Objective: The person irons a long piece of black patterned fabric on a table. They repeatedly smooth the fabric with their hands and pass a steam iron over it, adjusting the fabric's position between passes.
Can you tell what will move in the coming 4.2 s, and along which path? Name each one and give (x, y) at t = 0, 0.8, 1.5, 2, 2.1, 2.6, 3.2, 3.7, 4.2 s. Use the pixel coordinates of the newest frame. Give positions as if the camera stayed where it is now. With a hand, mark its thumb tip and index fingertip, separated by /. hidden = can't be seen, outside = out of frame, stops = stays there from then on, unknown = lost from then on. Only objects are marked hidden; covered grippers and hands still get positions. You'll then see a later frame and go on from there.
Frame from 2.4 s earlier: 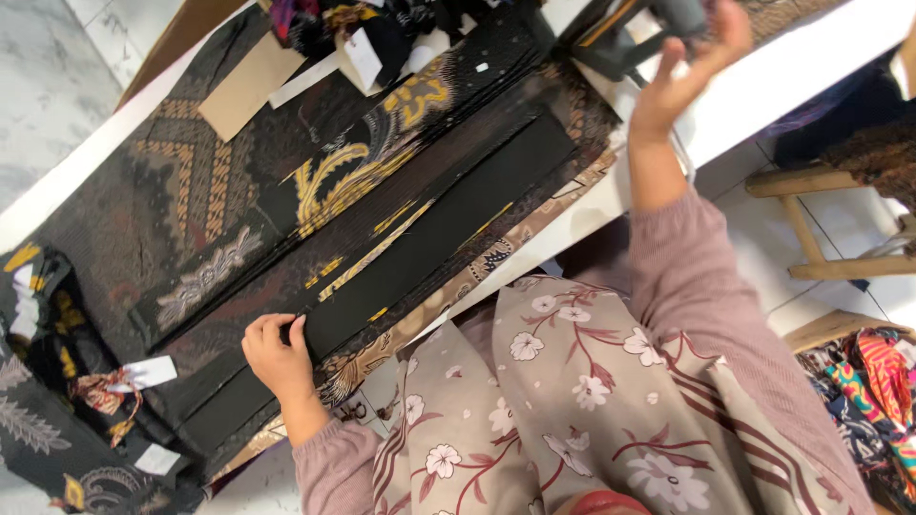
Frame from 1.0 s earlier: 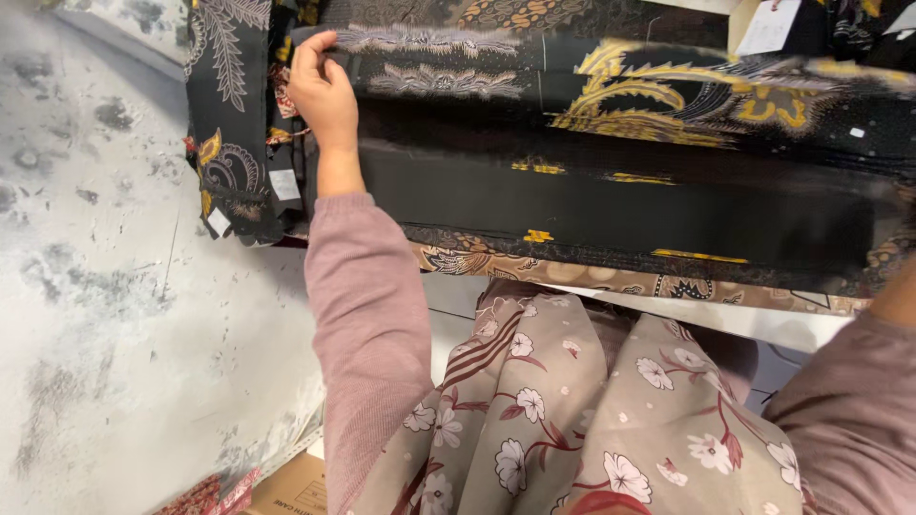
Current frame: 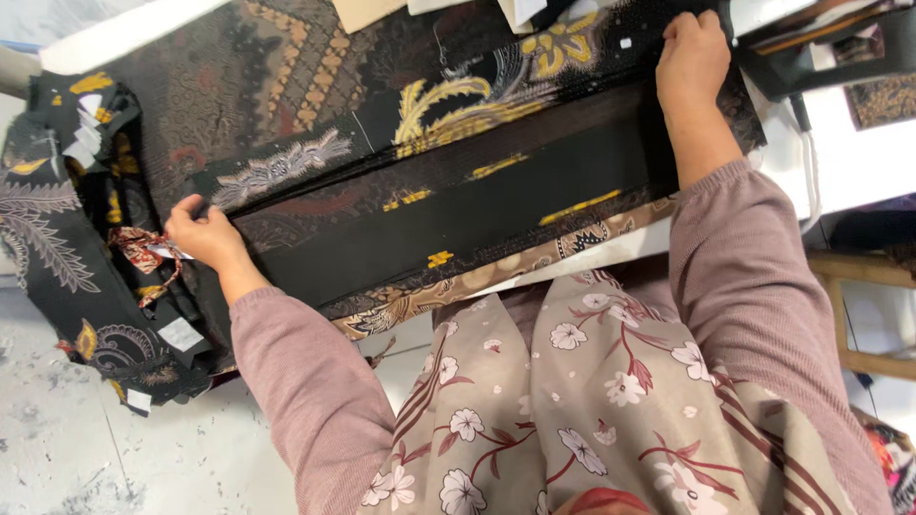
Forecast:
black patterned fabric strip: (465, 220) (456, 233) (448, 214) (441, 216) (447, 219) (460, 220) (464, 211) (464, 207) (456, 216)
left hand: (212, 206)/(192, 197) (467, 196)/(461, 186) (469, 193)/(465, 184) (344, 242)/(338, 236) (292, 262)/(286, 258) (213, 270)/(202, 279) (565, 154)/(574, 127) (560, 152)/(576, 133) (561, 165)/(577, 143)
right hand: (675, 35)/(674, 28) (576, 210)/(573, 171) outside (552, 159)/(562, 144) (608, 140)/(611, 128) (684, 103)/(690, 94) (698, 107)/(690, 103) (690, 106)/(686, 97) (686, 114)/(682, 105)

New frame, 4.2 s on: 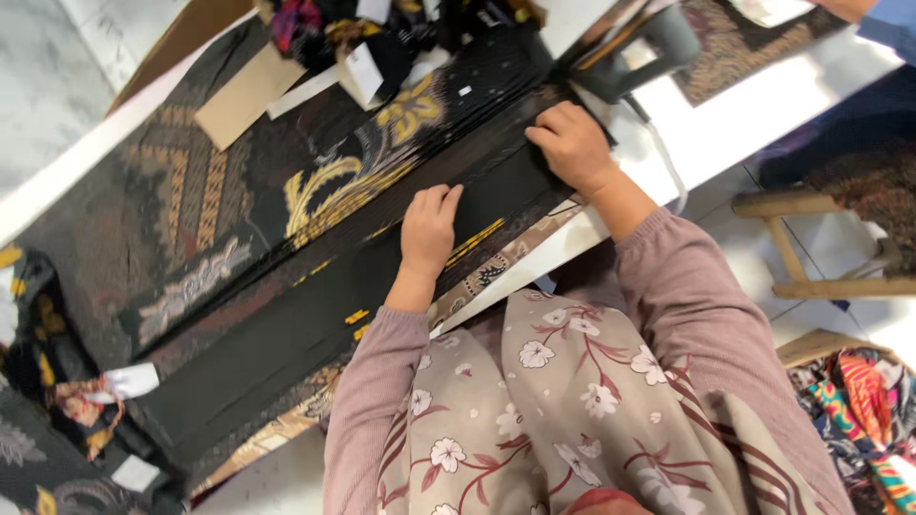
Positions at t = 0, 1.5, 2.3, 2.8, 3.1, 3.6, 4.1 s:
grey steam iron: (625, 50) (630, 46) (567, 120) (505, 141) (455, 174) (431, 191) (349, 249)
left hand: (449, 209)/(456, 186) (477, 183)/(510, 140) (473, 219)/(478, 183) (379, 248)/(382, 224) (372, 259)/(374, 231) (272, 322)/(272, 301) (263, 336)/(262, 310)
right hand: (538, 138)/(531, 133) (631, 65)/(698, 35) (514, 128)/(539, 113) (465, 154)/(491, 135) (426, 187)/(451, 167) (437, 208)/(453, 169) (359, 267)/(366, 231)

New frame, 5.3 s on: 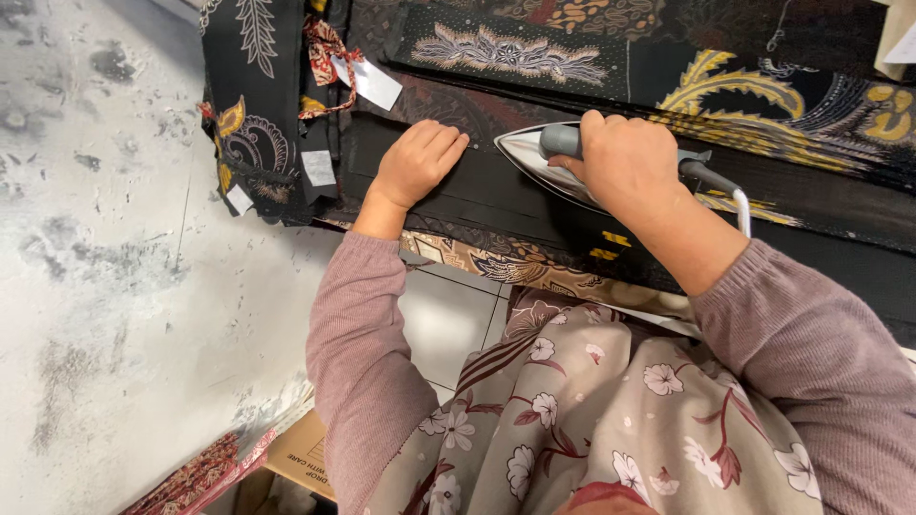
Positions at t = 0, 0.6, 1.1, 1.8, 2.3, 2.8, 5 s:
grey steam iron: (594, 162) (498, 142) (445, 131) (400, 124) (813, 209) outside hidden
black patterned fabric strip: (651, 217) (648, 219) (648, 219) (668, 220) (669, 211) (669, 211) (764, 50)
left hand: (453, 151)/(463, 136) (392, 138)/(399, 124) (373, 135)/(371, 114) (363, 149)/(354, 108) (359, 129)/(372, 103) (470, 107)/(467, 97) outside
right hand: (551, 165)/(600, 141) (490, 148)/(530, 125) (447, 139)/(482, 113) (405, 129)/(436, 99) (656, 180)/(698, 159) outside unknown

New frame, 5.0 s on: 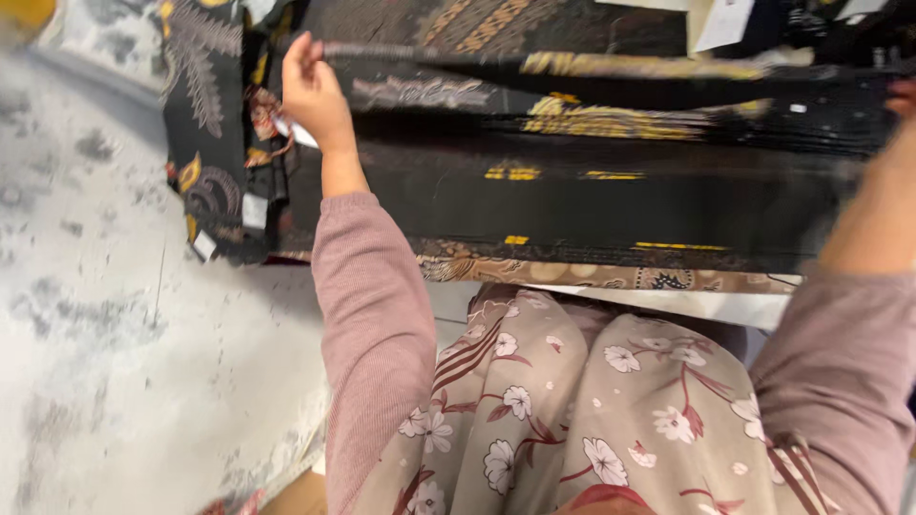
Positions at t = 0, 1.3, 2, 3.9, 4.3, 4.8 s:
black patterned fabric strip: (601, 69) (594, 87) stops
black patterned fabric strip: (572, 210) (572, 210) (552, 197) hidden (557, 190) (568, 190)
left hand: (323, 60)/(309, 39) (429, 99)/(418, 84) (566, 176)/(565, 157) (445, 137)/(438, 121) (701, 176)/(726, 164) (688, 192)/(714, 175)

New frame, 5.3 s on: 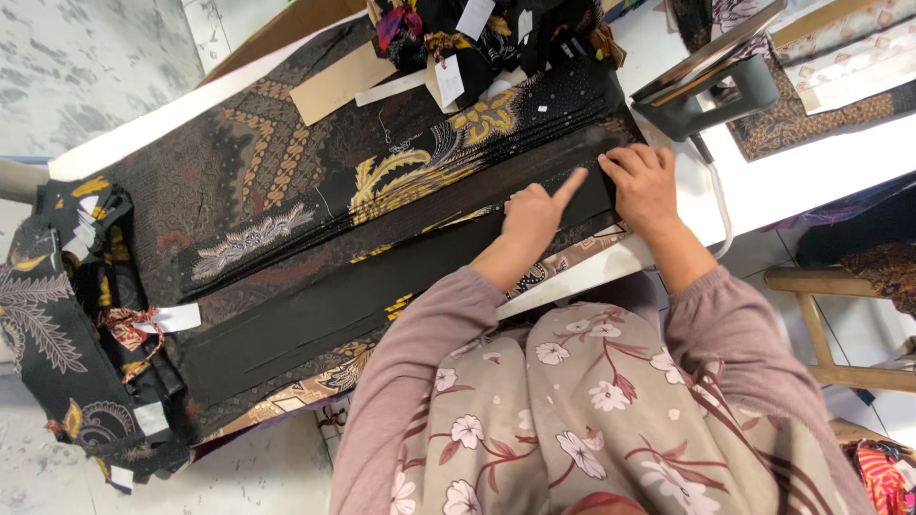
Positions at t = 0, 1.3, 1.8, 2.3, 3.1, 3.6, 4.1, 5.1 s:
grey steam iron: (706, 86) (644, 151) (567, 172) (531, 193) (428, 232) (374, 257) (321, 277) (262, 306)
black patterned fabric strip: (415, 269) (411, 271) (406, 283) (412, 282) (404, 288) (391, 290) (383, 288) (357, 291)
left hand: (541, 206)/(572, 174) (529, 226)/(546, 192) (403, 263)/(411, 238) (397, 267)/(402, 240) (304, 308)/(308, 288) (264, 329)/(264, 308) (241, 341)/(239, 323) (177, 371)/(173, 358)
right hand: (617, 173)/(602, 161) (594, 142)/(618, 142) (540, 194)/(564, 158) (505, 214)/(533, 182) (405, 260)/(420, 224) (353, 285)/(365, 248) (301, 304)/(311, 267) (236, 335)/(247, 299)

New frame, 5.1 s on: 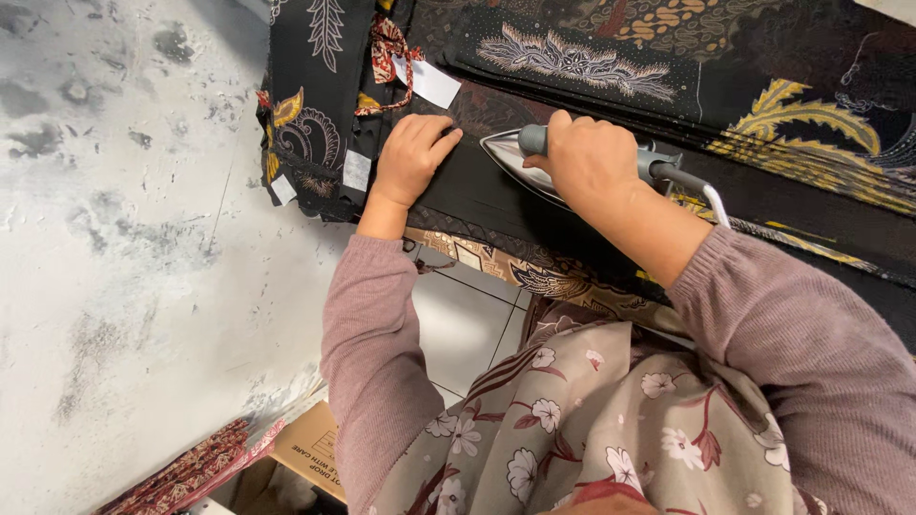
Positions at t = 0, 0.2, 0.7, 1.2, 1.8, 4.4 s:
grey steam iron: (575, 163) (555, 157) (520, 145) (509, 142) (668, 215) hidden
black patterned fabric strip: (694, 246) (692, 242) (692, 236) (692, 234) (709, 259) (849, 100)
left hand: (447, 146)/(456, 132) (435, 141)/(441, 126) (412, 148)/(427, 125) (412, 143)/(407, 115) (402, 141)/(424, 119) (490, 32)/(480, 13)
right hand: (523, 165)/(568, 143) (502, 157)/(543, 133) (471, 146)/(507, 121) (460, 144)/(494, 120) (617, 208)/(668, 191) outside

